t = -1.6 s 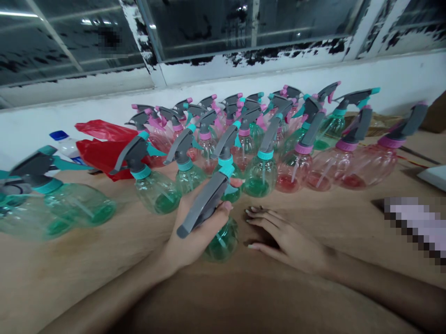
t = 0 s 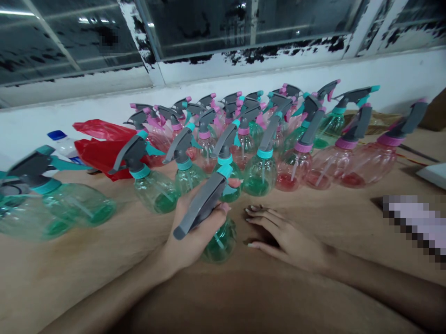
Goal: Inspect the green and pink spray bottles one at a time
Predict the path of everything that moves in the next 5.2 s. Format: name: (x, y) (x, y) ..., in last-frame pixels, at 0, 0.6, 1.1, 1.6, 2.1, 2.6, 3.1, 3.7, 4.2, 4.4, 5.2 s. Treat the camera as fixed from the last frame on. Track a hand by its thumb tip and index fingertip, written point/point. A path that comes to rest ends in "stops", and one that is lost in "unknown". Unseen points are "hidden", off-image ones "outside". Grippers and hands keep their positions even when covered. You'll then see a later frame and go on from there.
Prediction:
green spray bottle with grey trigger head: (214, 224) (214, 223) (214, 224) (213, 230) (213, 225) (180, 238) (97, 223) (111, 199) (114, 194) (113, 195) (109, 187)
green spray bottle with grey trigger head: (148, 179) (148, 179) (148, 179) (148, 179) (148, 179) (148, 179) (148, 179) (148, 179) (152, 187) (153, 186) (147, 208)
left hand: (227, 207)/(230, 211) (227, 206)/(230, 206) (226, 203)/(233, 200) (223, 211)/(231, 209) (231, 205)/(237, 185) (197, 233)/(197, 225) (99, 211)/(112, 208) (113, 187)/(122, 182) (119, 184)/(123, 176) (117, 185)/(116, 178) unknown
right hand: (254, 246)/(246, 222) (254, 247)/(246, 221) (254, 246)/(246, 221) (254, 247)/(247, 222) (254, 246)/(246, 222) (253, 247)/(246, 222) (180, 235)/(184, 208) (138, 209)/(146, 178) (143, 204)/(155, 174) (147, 201)/(160, 175) (136, 230)/(159, 198)

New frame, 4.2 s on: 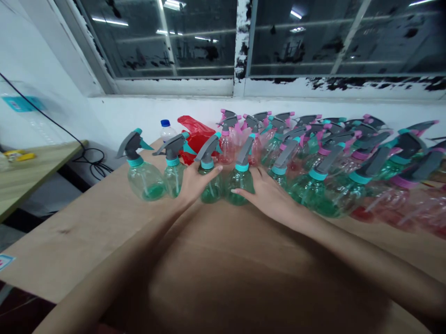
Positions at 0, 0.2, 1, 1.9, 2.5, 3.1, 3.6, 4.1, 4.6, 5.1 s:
green spray bottle with grey trigger head: (242, 175) (241, 175) (240, 192) (334, 253) (344, 230) (338, 229) (337, 228) (336, 227) (338, 227) (340, 227)
right hand: (236, 188)/(243, 166) (237, 187)/(245, 167) (234, 207)/(246, 187) (339, 280)/(321, 229) (341, 267)/(327, 224) stops

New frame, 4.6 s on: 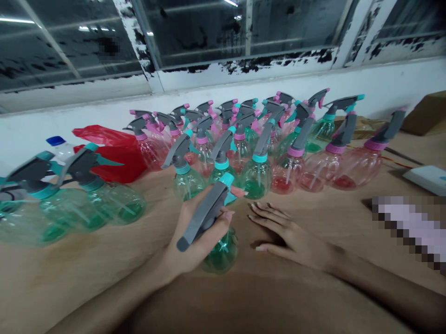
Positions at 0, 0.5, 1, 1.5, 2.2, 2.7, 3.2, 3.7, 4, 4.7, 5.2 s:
left hand: (231, 210)/(240, 197) (230, 211)/(239, 216) (230, 212)/(238, 203) (224, 219)/(238, 206) (229, 216)/(241, 195) (229, 213)/(241, 192) (228, 214)/(239, 202) (230, 216)/(240, 194) (225, 220)/(241, 203) (227, 211)/(239, 197) (227, 210)/(239, 196)

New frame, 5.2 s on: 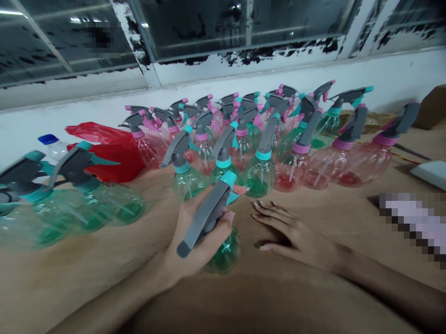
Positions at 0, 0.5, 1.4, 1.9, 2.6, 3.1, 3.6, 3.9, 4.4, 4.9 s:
left hand: (230, 211)/(243, 196) (230, 210)/(243, 194) (232, 211)/(241, 192) (222, 212)/(226, 217) (228, 207)/(229, 216) (227, 208)/(227, 216) (228, 207)/(234, 203) (228, 207)/(236, 200) (226, 208)/(231, 215) (231, 209)/(239, 195)

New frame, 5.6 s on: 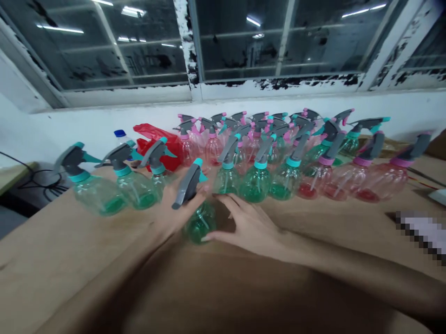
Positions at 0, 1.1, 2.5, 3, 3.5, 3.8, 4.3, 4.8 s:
green spray bottle with grey trigger head: (196, 207) (196, 178) (193, 171) stops
green spray bottle with grey trigger head: (227, 172) (227, 172) (231, 191) (264, 221) (275, 215) (276, 212) (272, 208) (272, 207)
left hand: (205, 187)/(200, 189) (170, 221)/(179, 217) (243, 202)/(219, 188) (271, 243)/(241, 210) (251, 226)/(248, 204) (284, 226)/(271, 184) (301, 203)/(298, 180) (293, 201)/(291, 182)
right hand: (205, 240)/(213, 198) (189, 192)/(202, 164) (266, 245)/(264, 215) (259, 255)/(257, 207) (271, 247)/(272, 201) (271, 249)/(269, 197) (258, 251)/(254, 196) (289, 237)/(279, 204)

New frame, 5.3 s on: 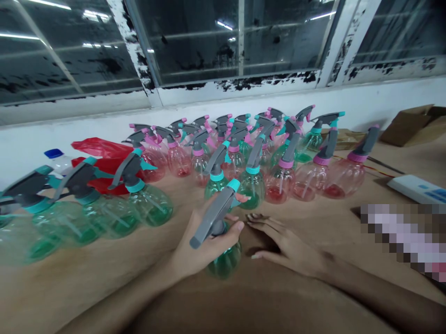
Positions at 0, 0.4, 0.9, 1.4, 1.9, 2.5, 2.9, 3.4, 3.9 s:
left hand: (241, 222)/(244, 201) (238, 223)/(242, 202) (238, 223)/(240, 204) (227, 225)/(236, 225) (230, 218)/(235, 220) (232, 217)/(238, 222) stops

